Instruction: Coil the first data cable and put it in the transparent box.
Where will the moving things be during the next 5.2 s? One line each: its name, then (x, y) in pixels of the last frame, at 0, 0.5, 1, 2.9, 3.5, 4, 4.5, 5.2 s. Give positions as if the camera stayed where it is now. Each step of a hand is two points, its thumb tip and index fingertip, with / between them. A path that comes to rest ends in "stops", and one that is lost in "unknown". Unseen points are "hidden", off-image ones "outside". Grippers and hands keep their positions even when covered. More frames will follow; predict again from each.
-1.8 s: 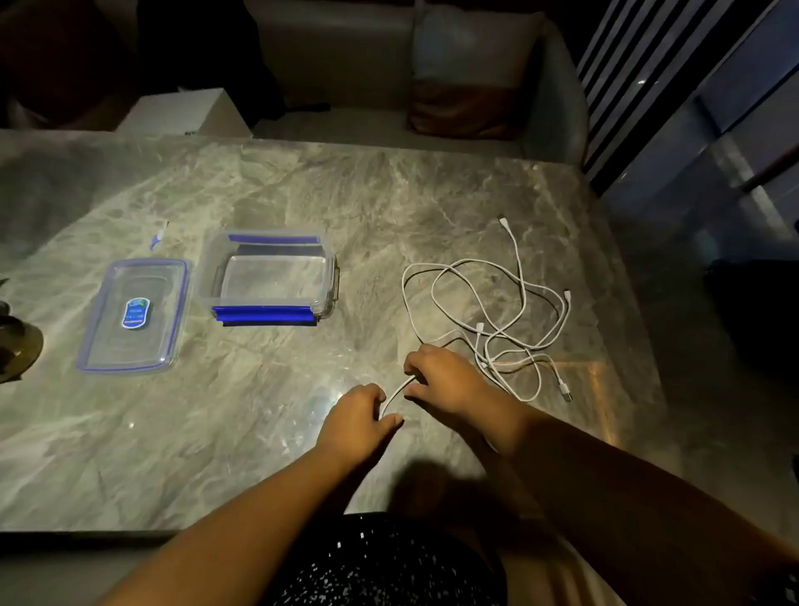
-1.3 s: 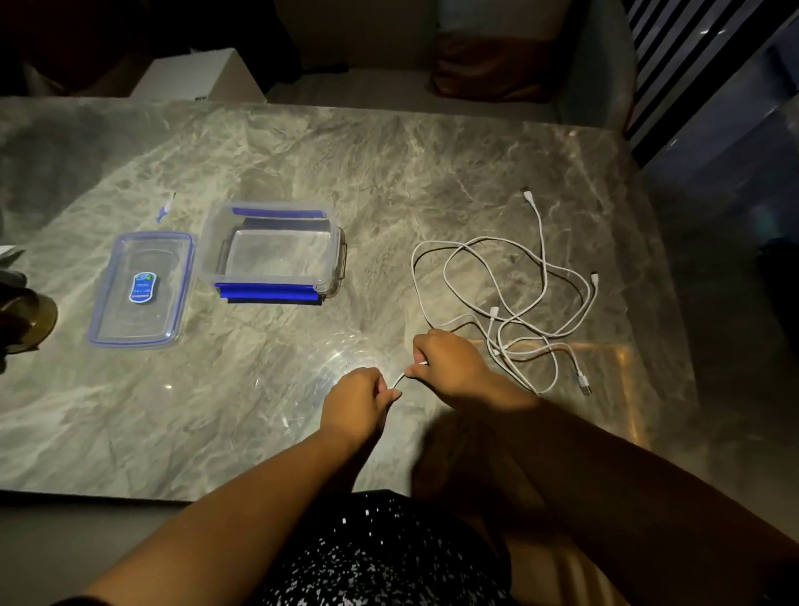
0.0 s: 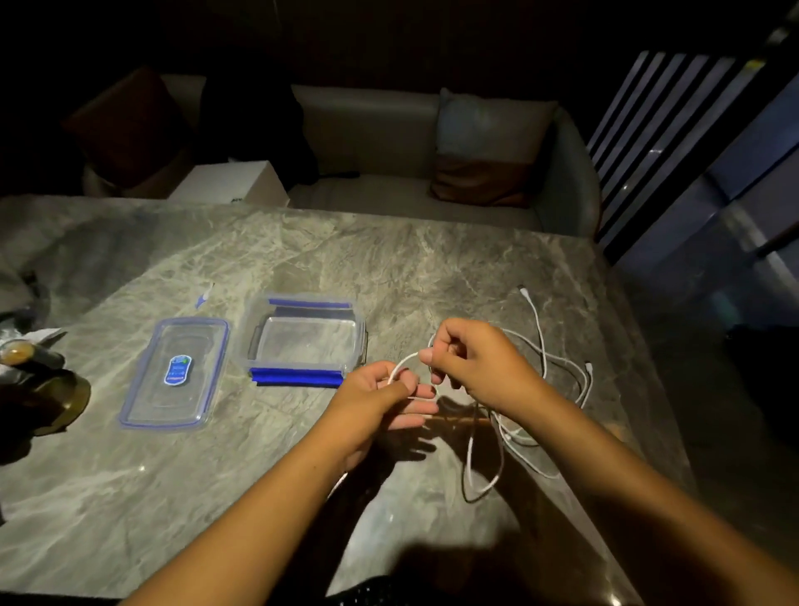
white data cable (first): (472, 437) (466, 272) (471, 201) (339, 284) (349, 263) (390, 188) (381, 204) (414, 234)
left hand: (412, 376)/(420, 381) (383, 304)/(427, 286) (376, 246)/(431, 206) (333, 211)/(396, 161) (335, 232)/(395, 199) (352, 267)/(416, 235) (374, 289)/(446, 256) (442, 293)/(519, 282)
right hand: (420, 353)/(436, 360) (388, 213)/(423, 220) (380, 106)/(418, 118) (332, 276)/(313, 314) (309, 250)/(315, 276) (417, 98)/(403, 150) (398, 84)/(387, 139) (388, 104)/(394, 149)

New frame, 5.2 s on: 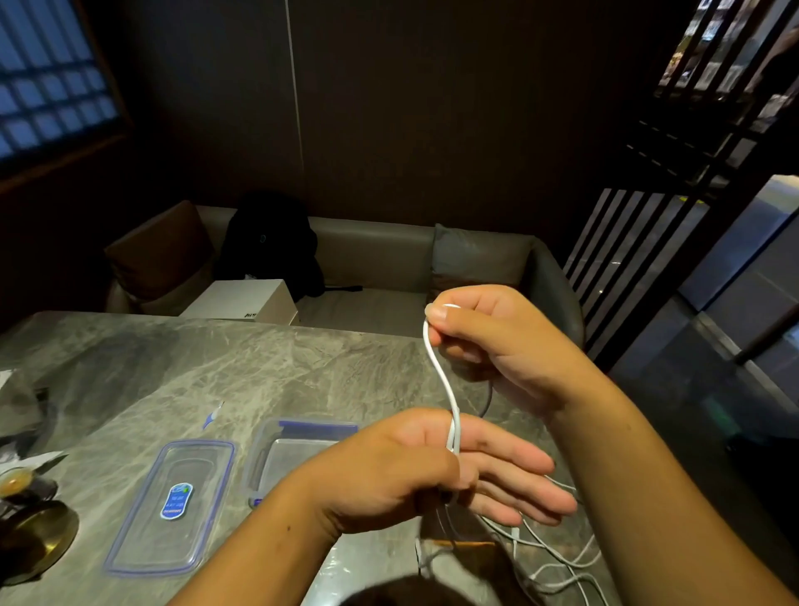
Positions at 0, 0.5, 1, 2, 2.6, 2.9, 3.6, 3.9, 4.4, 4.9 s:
white data cable (first): (451, 412) (435, 413) (411, 400) (433, 417) (454, 422) (464, 423) (456, 429) (467, 443) (448, 445) (417, 425)
left hand: (476, 466)/(539, 454) (466, 423)/(521, 407) (433, 376)/(474, 346) (441, 412)/(471, 391) (458, 456)/(500, 416) (481, 453)/(513, 425) (485, 459)/(523, 446) (482, 490)/(544, 468) (472, 467)/(530, 439) (441, 406)/(475, 381)
right hand: (428, 310)/(435, 348) (405, 356)/(419, 388) (405, 437)/(416, 444) (472, 388)/(468, 424) (503, 298)/(484, 332) (486, 289)/(471, 322) (468, 296)/(459, 328) (448, 328)/(447, 355) unknown

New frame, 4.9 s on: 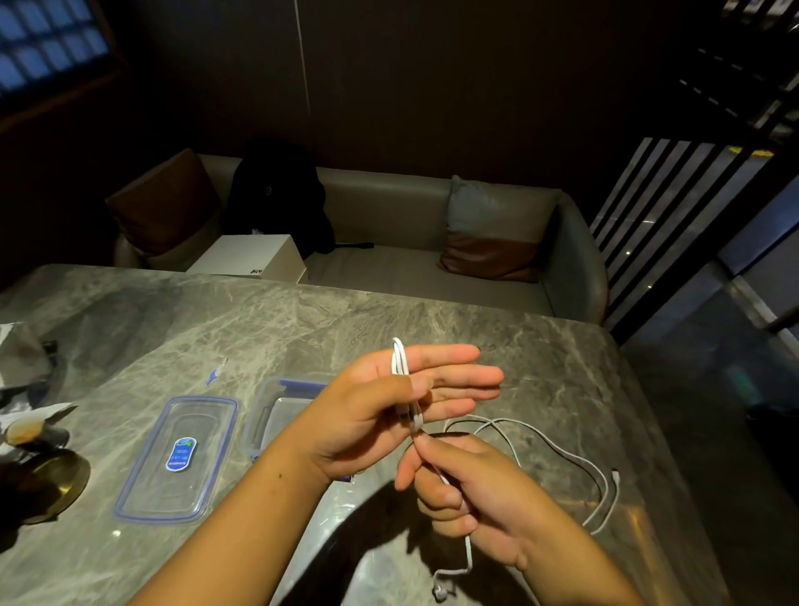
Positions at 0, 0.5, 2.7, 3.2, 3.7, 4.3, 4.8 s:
white data cable (first): (409, 400) (413, 402) (417, 369) (403, 369) (424, 394) (421, 403) (437, 410)
left hand: (436, 381)/(479, 354) (442, 384)/(469, 363) (449, 352)/(493, 325) (427, 350)/(459, 329) (454, 389)/(487, 369) (455, 396)/(495, 386) (479, 416)/(525, 416)
right hand: (409, 429)/(402, 474) (437, 464)/(433, 497) (417, 419)/(417, 417) (420, 443)/(406, 477) (456, 425)/(465, 454) (466, 358)/(486, 386) (447, 342)/(460, 363)

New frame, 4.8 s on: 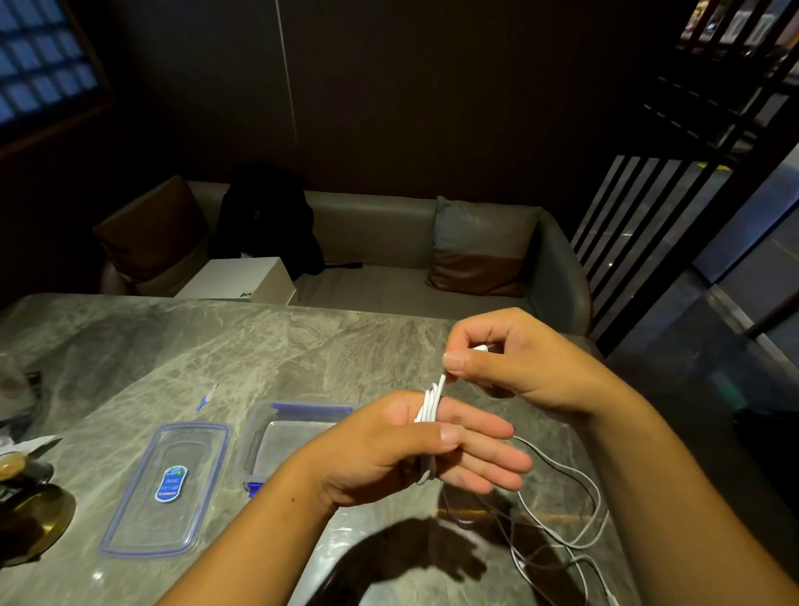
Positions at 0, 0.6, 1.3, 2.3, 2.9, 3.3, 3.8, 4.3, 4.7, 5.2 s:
white data cable (first): (428, 425) (419, 421) (422, 422) (410, 425) (403, 427) (401, 431) (408, 435) (408, 427) (398, 430) (400, 435)
left hand: (468, 429)/(512, 428) (458, 408)/(499, 419) (432, 388)/(462, 426) (402, 389)/(404, 415) (391, 391)/(398, 413) (394, 391)/(405, 415) (397, 394)/(403, 412) (401, 394)/(407, 402) (385, 398)/(388, 403) (390, 411)/(394, 406)
right hand: (435, 360)/(448, 379) (428, 369)/(399, 381) (433, 381)/(425, 402) (433, 387)/(426, 385) (422, 395)/(400, 411) (411, 432)/(400, 426) (404, 442)/(405, 412) (433, 412)/(429, 410) (438, 411)/(433, 420) (429, 428)/(424, 425)

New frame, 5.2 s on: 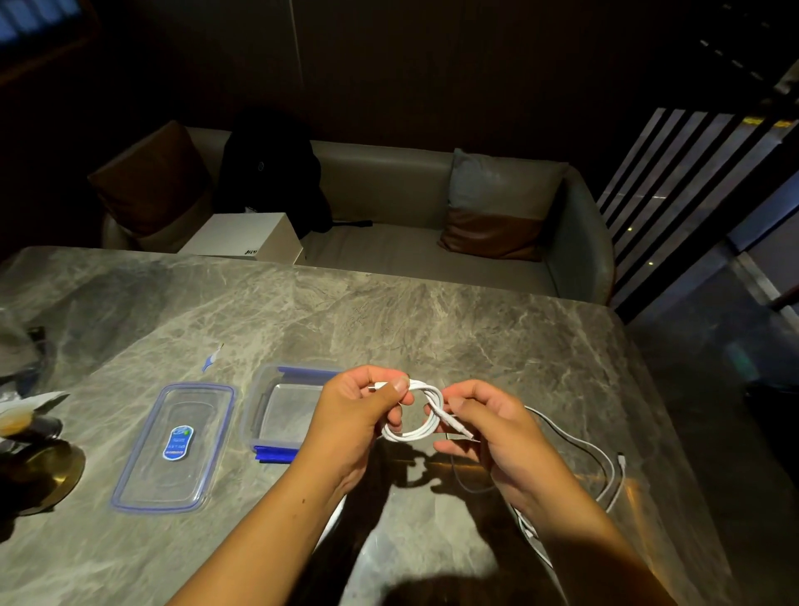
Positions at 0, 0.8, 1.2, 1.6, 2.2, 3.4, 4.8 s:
white data cable (first): (411, 410) (413, 411) (349, 400) (311, 400) (309, 405) (305, 412) (305, 396)
left hand: (401, 384)/(405, 379) (396, 396)/(402, 385) (322, 393)/(326, 384) (284, 392)/(282, 392) (289, 393)/(287, 386) (286, 404)/(286, 405) (312, 392)/(297, 381)
right hand: (443, 404)/(438, 401) (431, 406)/(426, 400) (361, 387)/(355, 389) (315, 391)/(313, 389) (314, 398)/(317, 399) (318, 403)/(319, 406) (334, 399)/(345, 383)

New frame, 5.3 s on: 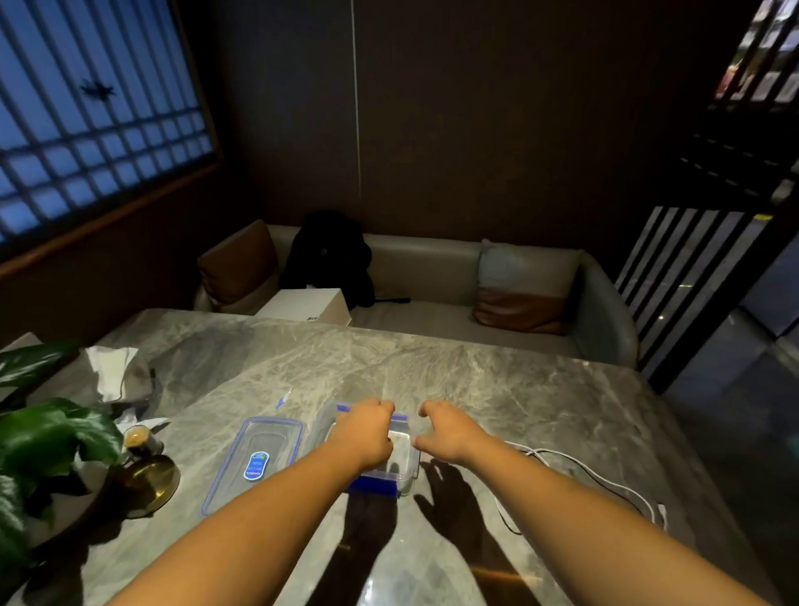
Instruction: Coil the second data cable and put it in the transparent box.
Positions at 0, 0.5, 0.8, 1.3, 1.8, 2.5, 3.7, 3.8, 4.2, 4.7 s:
white data cable (second): (549, 469) (549, 469) (549, 469) (549, 469) (549, 469) (561, 514) (540, 464) (529, 453) (530, 449) (543, 440)
left hand: (385, 436)/(391, 417) (415, 462)/(415, 437) (465, 469)/(462, 445) (544, 509)/(539, 481) (560, 528)/(559, 525) (563, 552)/(560, 552) (563, 498)/(567, 490) (552, 491)/(560, 487) (545, 459)/(548, 468) (536, 415)/(551, 418)
right hand: (413, 439)/(419, 410) (437, 463)/(442, 434) (487, 476)/(491, 451) (573, 519)/(578, 510) (597, 543)/(596, 534) (620, 571)/(614, 556) (558, 431)/(560, 441) (549, 421)/(550, 431) (536, 401)/(524, 398) (538, 382)/(535, 400)

